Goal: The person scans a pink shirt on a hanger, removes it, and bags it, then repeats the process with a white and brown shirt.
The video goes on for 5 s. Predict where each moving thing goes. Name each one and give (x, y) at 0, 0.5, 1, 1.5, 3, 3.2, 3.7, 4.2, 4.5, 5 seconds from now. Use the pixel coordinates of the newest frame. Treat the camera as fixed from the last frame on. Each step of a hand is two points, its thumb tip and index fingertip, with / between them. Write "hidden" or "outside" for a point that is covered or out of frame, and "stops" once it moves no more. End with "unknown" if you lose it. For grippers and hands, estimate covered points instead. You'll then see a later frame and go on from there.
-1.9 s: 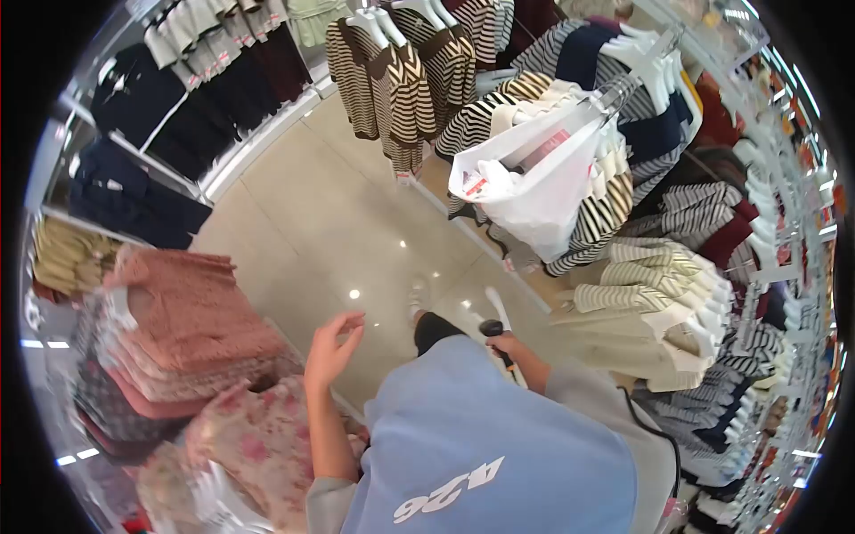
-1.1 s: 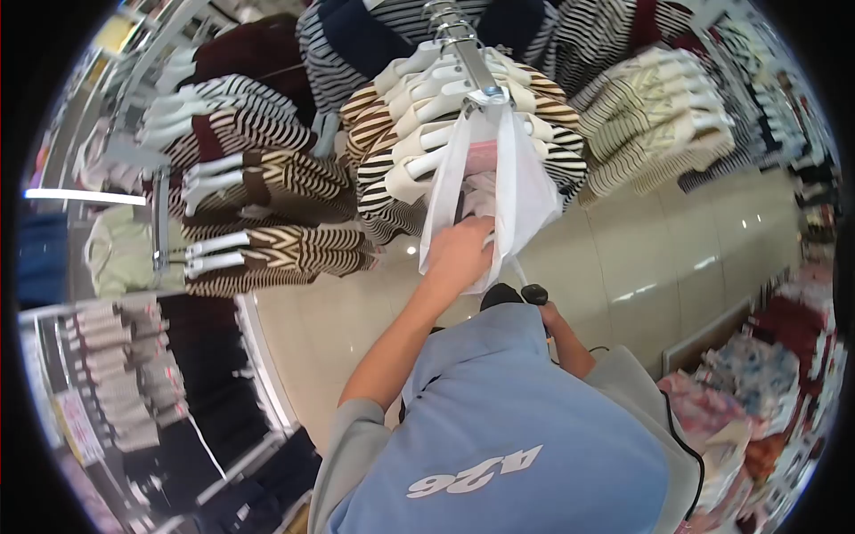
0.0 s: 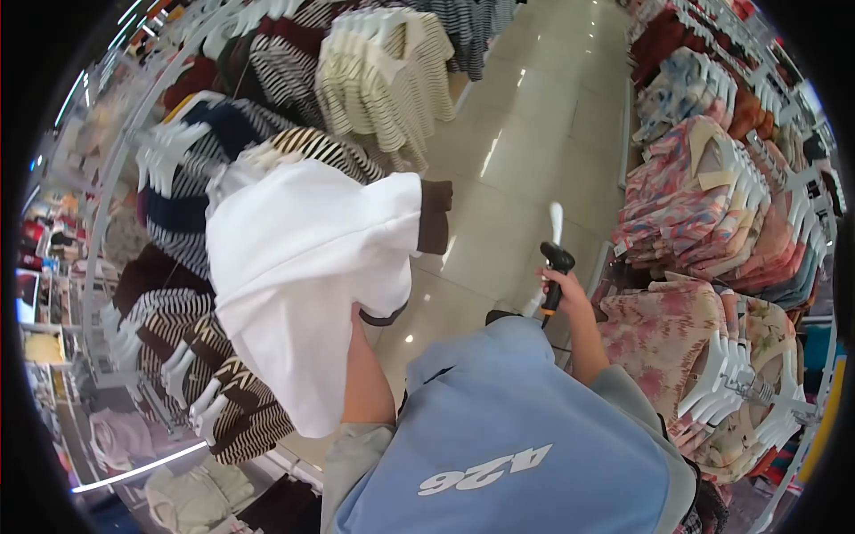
black barcode scanner: (556, 263) (580, 172) (637, 94) (649, 65) outside outside outside outside outside outside
white shirt with brown collar: (314, 267) (502, 133) (586, 101) (610, 73) outside outside outside outside outside outside
white plastic hanger: (556, 227) (567, 98) (623, 67) (639, 48) outside outside outside outside outside outside
left hand: (284, 235)/(298, 205) (462, 116)/(466, 119) (529, 122)/(519, 111) (580, 56)/(587, 55) outside outside outside outside outside outside
right hand: (546, 272)/(547, 270) (567, 182)/(559, 166) (627, 103)/(615, 99) (638, 66)/(636, 66) outside outside outside outside outside outside

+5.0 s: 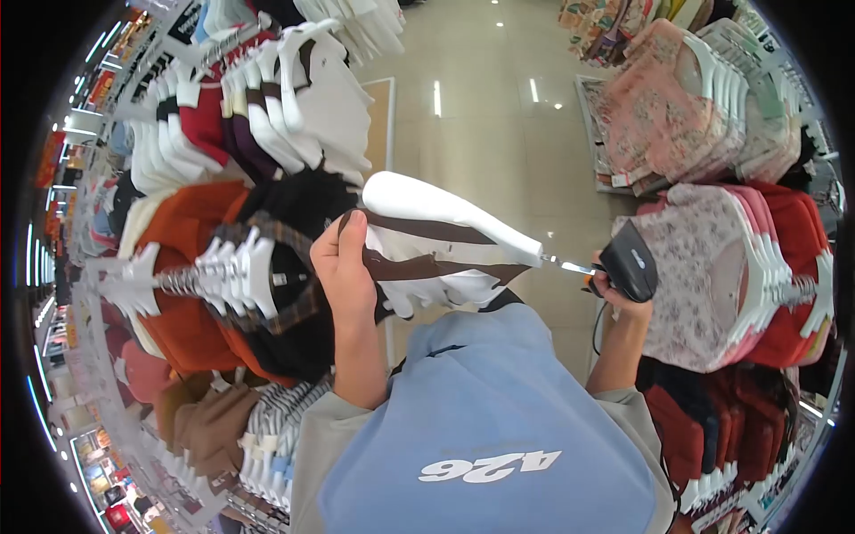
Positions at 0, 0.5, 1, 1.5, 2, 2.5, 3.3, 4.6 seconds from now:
black barcode scanner: (628, 263) (631, 92) (574, 2) outside outside outside (376, 238) outside
white shirt with brown collar: (430, 264) (469, 88) outside outside outside outside (480, 285) outside
white plastic hanger: (514, 246) (530, 108) (504, 26) outside outside outside (434, 335) outside
left hand: (352, 214)/(373, 219) (391, 56)/(405, 61) outside outside outside (440, 37)/(415, 33) (532, 354)/(523, 377) outside
right hand: (602, 284)/(606, 254) (613, 108)/(612, 97) (563, 14)/(565, 8) outside outside outside (412, 225)/(358, 259) outside

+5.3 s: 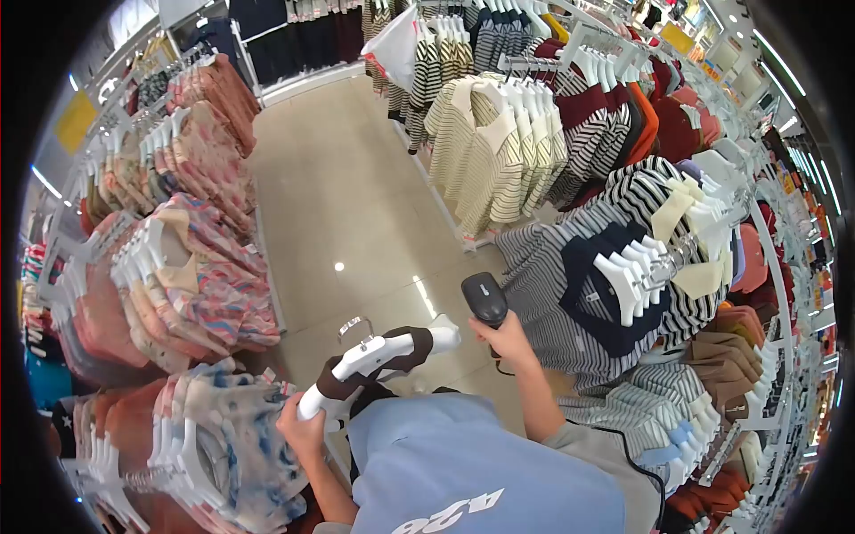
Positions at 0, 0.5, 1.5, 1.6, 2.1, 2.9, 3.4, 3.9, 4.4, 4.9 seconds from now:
black barcode scanner: (484, 299) (437, 180) (406, 71) (413, 74) (377, 124) (258, 289) (322, 388) (370, 507) outside outside
white shirt with brown collar: (381, 367) (385, 280) (326, 173) (334, 166) (360, 172) (357, 258) (428, 373) (453, 472) (487, 495) outside
white plastic hanger: (371, 354) (337, 195) (343, 69) (352, 67) (371, 85) (330, 224) (462, 394) outside outside outside
left hand: (316, 407)/(303, 394) (286, 242)/(281, 229) (303, 89)/(301, 86) (313, 83)/(311, 81) (346, 77)/(355, 78) (365, 177)/(380, 186) (472, 317)/(491, 325) (533, 491)/(542, 499) outside outside
right hand: (473, 322)/(478, 322) (424, 195)/(425, 195) (396, 74)/(400, 77) (401, 77)/(405, 80) (362, 116)/(367, 126) (264, 268)/(266, 279) (324, 374)/(321, 372) (347, 422)/(345, 416) outside outside

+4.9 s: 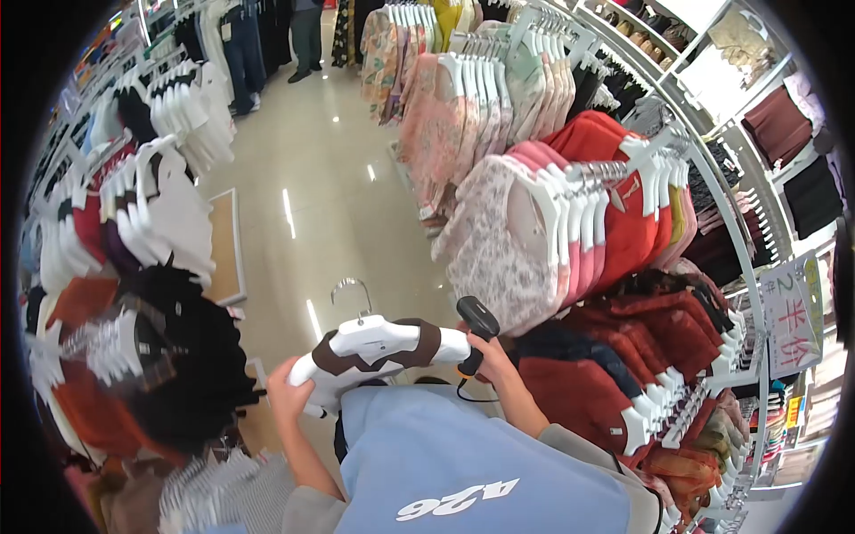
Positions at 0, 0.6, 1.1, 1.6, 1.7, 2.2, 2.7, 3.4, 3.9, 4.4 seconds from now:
black barcode scanner: (477, 320) (479, 168) (475, 121) (438, 172) (401, 188) (335, 144) (249, 121) (247, 244) (242, 360) (312, 488)
white shirt with brown collar: (377, 360) (360, 210) (394, 158) (456, 163) (456, 163) (456, 163) (456, 163) (456, 163) hidden hidden
white plastic hanger: (373, 335) (409, 98) (432, 62) (438, 66) (438, 66) hidden hidden hidden hidden hidden
white plastic hanger: (143, 187) (143, 187) (143, 187) (143, 187) (143, 187) (149, 189) (171, 159) (332, 244) (307, 335) (323, 456)
left hand: (308, 380)/(301, 360) (339, 84)/(342, 73) (386, 51)/(389, 46) (336, 85)/(338, 81) (299, 102)/(301, 102) (151, 154)/(146, 162) (160, 129)/(154, 141) (328, 223)/(325, 231) (311, 334)/(308, 336) (414, 300)/(415, 294)
right hand: (468, 337)/(464, 321) (456, 174)/(468, 167) (454, 121)/(463, 123) (421, 175)/(423, 176) (398, 183)/(401, 184) (337, 148)/(340, 147) (253, 127)/(255, 126) (256, 233)/(257, 233) (253, 333)/(259, 346) (315, 468)/(313, 468)

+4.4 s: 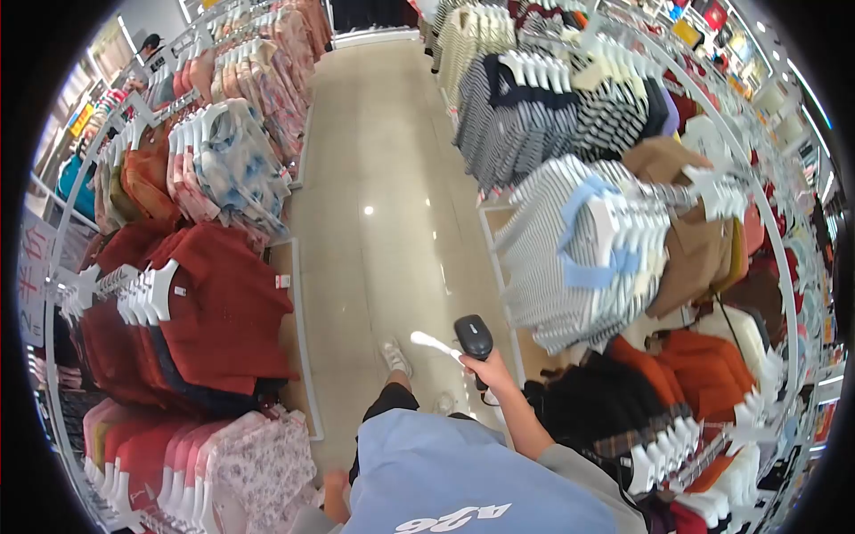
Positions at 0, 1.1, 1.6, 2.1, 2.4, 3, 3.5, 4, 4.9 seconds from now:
black barcode scanner: (473, 338) (434, 217) (419, 126) (407, 94) (398, 88) (416, 46) (397, 54) (384, 38) (328, 60)
white plastic hanger: (458, 356) hidden (411, 139) (411, 94) (411, 75) (411, 47) (403, 43) (394, 40) (336, 57)
white shirt with brown collar: hidden hidden hidden hidden hidden hidden outside (434, 3) outside
left hand: (345, 469)/(344, 473) (251, 7)/(250, 10) outside outside outside outside outside (428, 5)/(430, 7) outside
right hand: (462, 362)/(466, 360) (423, 219)/(424, 223) (411, 132)/(413, 134) (398, 95)/(400, 100) (392, 87)/(394, 94) (409, 47)/(409, 49) (392, 53)/(391, 55) (379, 34)/(376, 38) (332, 56)/(332, 59)

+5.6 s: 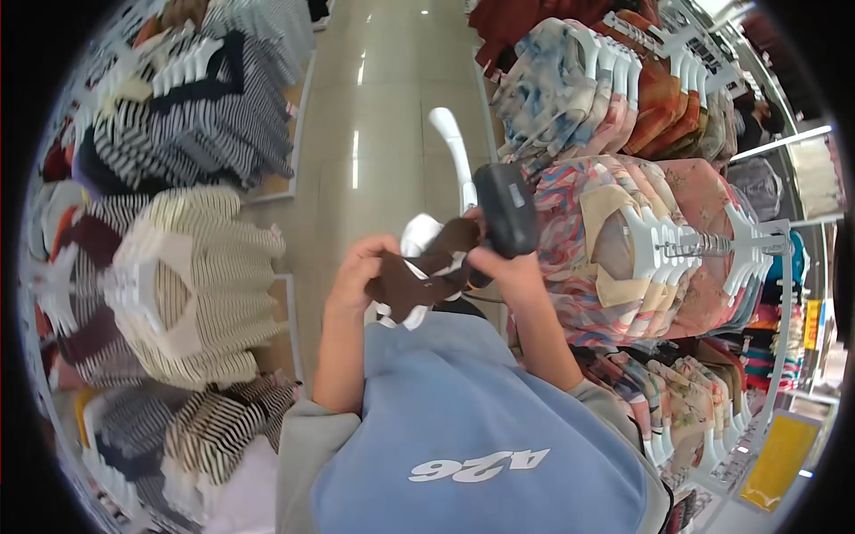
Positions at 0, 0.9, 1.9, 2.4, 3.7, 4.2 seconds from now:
black barcode scanner: (504, 211) (536, 11) outside outside outside outside
white plastic hanger: (465, 180) outside outside outside outside outside
white shirt with brown collar: (421, 271) (471, 29) outside outside outside outside
left hand: (378, 261)/(395, 256) (402, 62)/(402, 56) outside outside outside outside
right hand: (471, 253)/(479, 216) (503, 10)/(515, 6) outside outside outside outside

